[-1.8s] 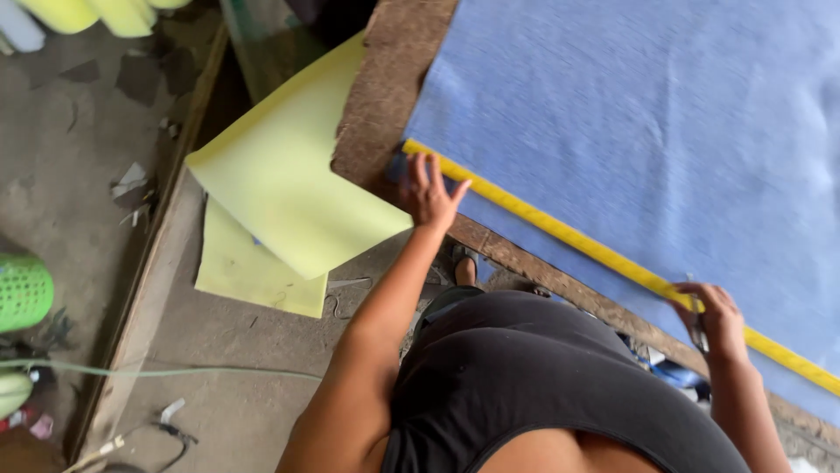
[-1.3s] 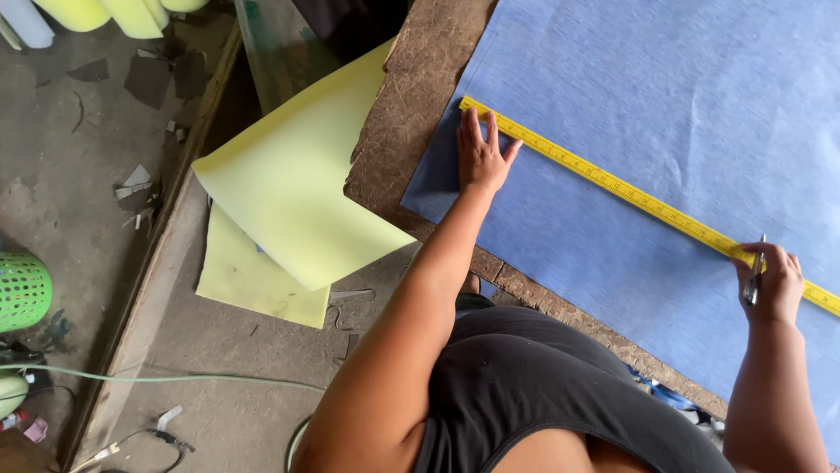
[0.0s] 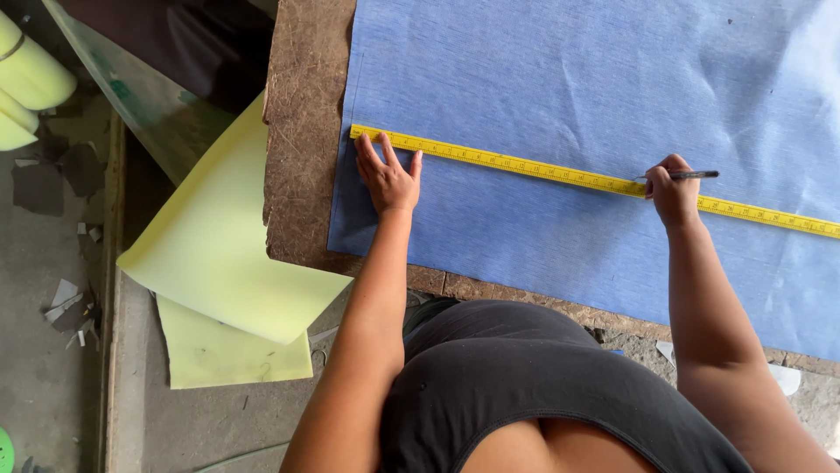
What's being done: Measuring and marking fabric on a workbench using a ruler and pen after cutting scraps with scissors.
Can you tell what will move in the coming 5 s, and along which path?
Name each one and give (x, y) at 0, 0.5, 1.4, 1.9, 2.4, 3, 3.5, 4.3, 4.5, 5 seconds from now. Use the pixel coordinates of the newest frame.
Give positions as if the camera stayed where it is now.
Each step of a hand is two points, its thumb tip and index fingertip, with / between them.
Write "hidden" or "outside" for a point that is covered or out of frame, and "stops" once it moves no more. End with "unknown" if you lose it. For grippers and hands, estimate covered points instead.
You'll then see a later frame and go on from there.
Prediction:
long yellow ruler: (612, 185) (606, 181) (577, 334) (581, 319) (587, 287) (594, 283) (589, 302) (630, 180) (630, 162) (611, 160)
black and silver pen: (679, 176) (672, 182) (592, 434) (642, 419) (672, 140) (671, 172) (625, 302) (697, 193) (680, 172) (687, 162)
left hand: (419, 151)/(380, 132) (419, 150)/(379, 130) (581, 251)/(598, 209) (588, 261)/(604, 217) (592, 259)/(607, 215) (599, 263)/(614, 214) (598, 266)/(611, 214) (433, 143)/(384, 123) (429, 123)/(377, 105) (433, 123)/(387, 103)
right hand: (653, 174)/(652, 177) (645, 171)/(645, 174) (561, 395)/(570, 408) (631, 371)/(623, 373) (645, 132)/(641, 137) (657, 156)/(647, 152) (610, 279)/(606, 285) (673, 202)/(678, 188) (662, 187)/(662, 169) (663, 165)/(662, 157)

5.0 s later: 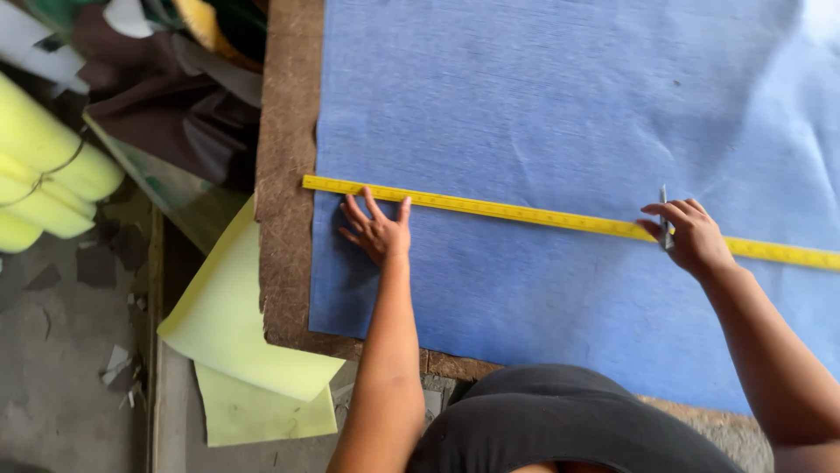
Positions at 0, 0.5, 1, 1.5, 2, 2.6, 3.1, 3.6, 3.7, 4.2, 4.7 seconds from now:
long yellow ruler: (584, 223) (560, 221) (632, 233) (584, 270) (581, 263) (581, 264) (733, 288) (763, 335) (764, 337) outside outside
black and silver pen: (664, 218) (374, 166) (565, 217) (616, 267) (619, 279) (603, 257) outside outside outside outside outside
large blue fabric sheet: (604, 171) (604, 171) (604, 171) (677, 212) (690, 219) stops
left hand: (409, 200)/(364, 188) (412, 205)/(370, 190) (407, 200)/(364, 190) (335, 226)/(315, 219) (333, 211)/(325, 210) (380, 236)/(371, 223) (571, 322)/(565, 305) (605, 334)/(595, 313) (605, 333)/(594, 313) (602, 334)/(588, 311) (600, 334)/(584, 310)
right hand: (641, 223)/(639, 214) (362, 169)/(358, 166) (551, 218)/(550, 213) (604, 288)/(606, 265) (605, 294)/(606, 266) (597, 278)/(589, 258) outside outside outside outside outside

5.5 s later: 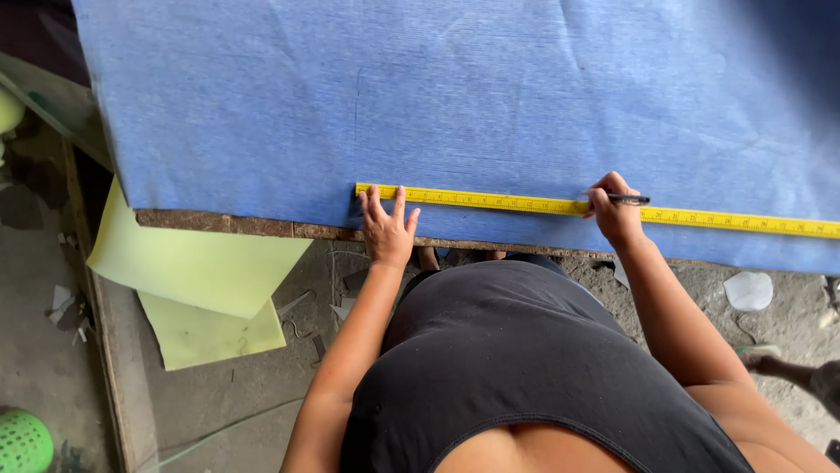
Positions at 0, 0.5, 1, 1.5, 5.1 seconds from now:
long yellow ruler: (643, 214) (603, 218) (623, 223) (622, 225) (588, 116)
black and silver pen: (617, 198) (827, 193) outside outside (747, 147)
left hand: (418, 208)/(402, 187) (410, 209)/(395, 191) (406, 212)/(394, 195) (406, 213)/(395, 197) (419, 124)/(395, 94)
right hand: (588, 190)/(585, 192) (818, 182)/(825, 183) outside outside (721, 133)/(742, 113)

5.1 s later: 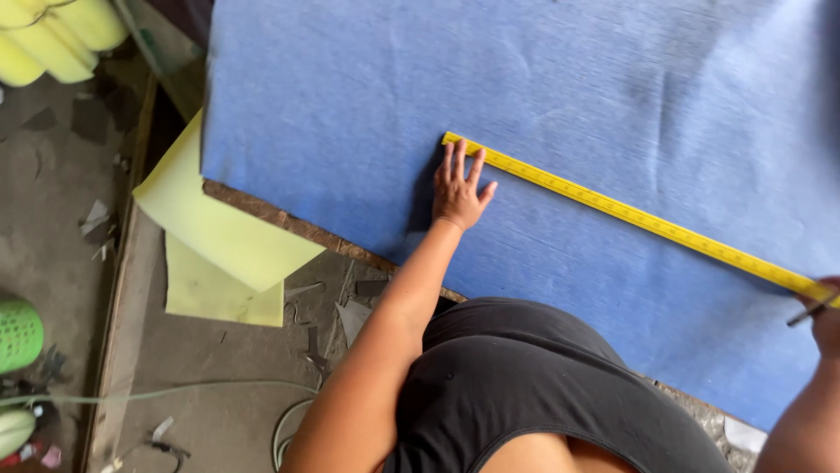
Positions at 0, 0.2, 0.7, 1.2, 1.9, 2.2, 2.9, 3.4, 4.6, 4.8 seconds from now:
long yellow ruler: (663, 227) (668, 235) (709, 256) (699, 249) (710, 253) (705, 252) (680, 243) (639, 216) (96, 272) (284, 264)
black and silver pen: (814, 307) (820, 286) (686, 225) (751, 248) outside outside (765, 281) (708, 249) (597, 281) (604, 272)
large blue fabric sheet: (577, 138) (577, 138) (577, 138) (577, 138) (577, 138) (577, 138) (590, 164) (568, 132) (533, 95) (533, 95)
left hand: (496, 182)/(485, 148) (493, 187)/(481, 153) (491, 189)/(478, 156) (492, 189)/(481, 156) (489, 187)/(478, 154) (487, 188)/(476, 154) (419, 202)/(392, 179) (379, 183)/(351, 159) (1, 223)/(9, 257) (275, 262)/(301, 269)
right hand: (790, 284)/(818, 273) (813, 252)/(802, 241) (656, 213)/(652, 212) (718, 230)/(720, 222) outside outside (734, 266)/(771, 251) (677, 239)/(706, 221) (561, 266)/(551, 254) (568, 255)/(561, 235)

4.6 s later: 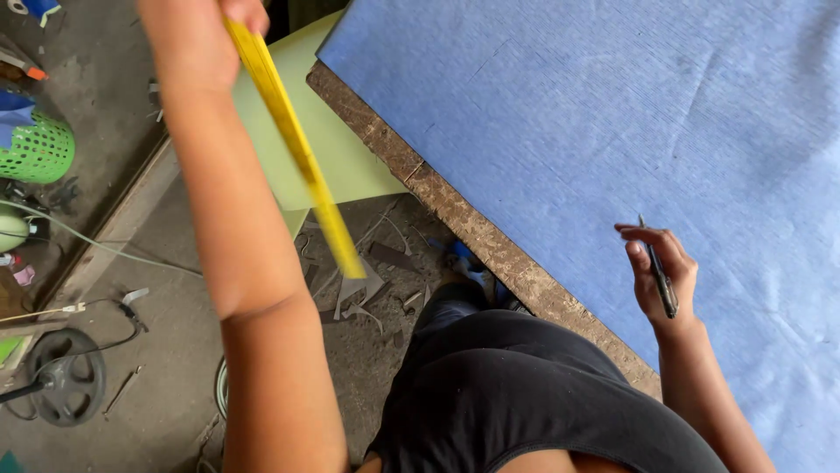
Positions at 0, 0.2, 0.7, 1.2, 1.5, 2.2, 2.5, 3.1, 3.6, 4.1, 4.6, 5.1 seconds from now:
long yellow ruler: (256, 55) (382, 144) (414, 244) (405, 250) (403, 254) (409, 247) (407, 248) (409, 248) (406, 246) (466, 299) (571, 398) (583, 406)
black and silver pen: (658, 269) (658, 272) (600, 217) (561, 196) (548, 187) (565, 162) (555, 128) (571, 107) (588, 67) (723, 174) outside outside
left hand: outside (380, 135)/(391, 158) (423, 233)/(423, 245) (411, 238)/(411, 237) (412, 240)/(409, 239) (419, 231)/(418, 237) (417, 231)/(418, 247) (418, 232)/(418, 246) (414, 230)/(415, 242) (475, 294)/(475, 300) (587, 387)/(579, 398) (597, 395)/(588, 396)
right hand: (632, 244)/(622, 235) (633, 244)/(630, 229) (574, 195)/(577, 188) (540, 183)/(541, 171) (529, 173)/(531, 162) (543, 157)/(549, 148) (535, 131)/(535, 132) (550, 108)/(551, 111) (572, 71)/(571, 76) (710, 154)/(711, 148) outside outside

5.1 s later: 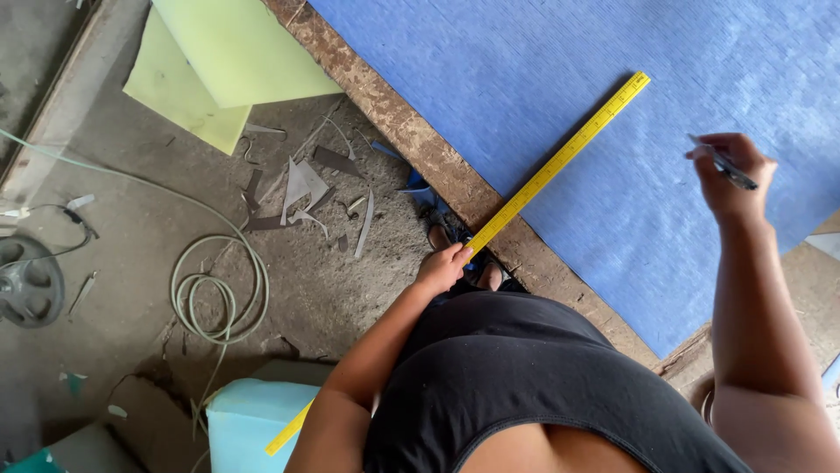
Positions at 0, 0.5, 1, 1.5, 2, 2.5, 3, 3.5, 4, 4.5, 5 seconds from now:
long yellow ruler: (459, 260) (458, 262) (456, 264) (450, 266) (321, 7) (461, 20) (553, 141) (535, 120) (535, 104) (519, 69) (541, 104)
black and silver pen: (722, 162) (624, 146) (645, 125) (677, 71) (699, 154) (650, 203) (681, 251) (714, 279) (683, 137) outside (655, 197)
left hand: (470, 247)/(469, 255) (469, 247)/(466, 260) (469, 248)/(466, 262) (468, 247)/(467, 262) outside outside (418, 14)/outside (437, 20)/outside (441, 15)/outside (445, 14)/outside (444, 11)/outside
right hand: (699, 147)/(699, 138) (604, 144)/(600, 144) (617, 121)/(618, 116) (661, 75)/(655, 77) (683, 137)/(678, 127) (599, 207)/(633, 168) (644, 245)/(662, 229) (678, 266)/(700, 255) (682, 119)/(692, 107) outside (637, 192)/(638, 179)

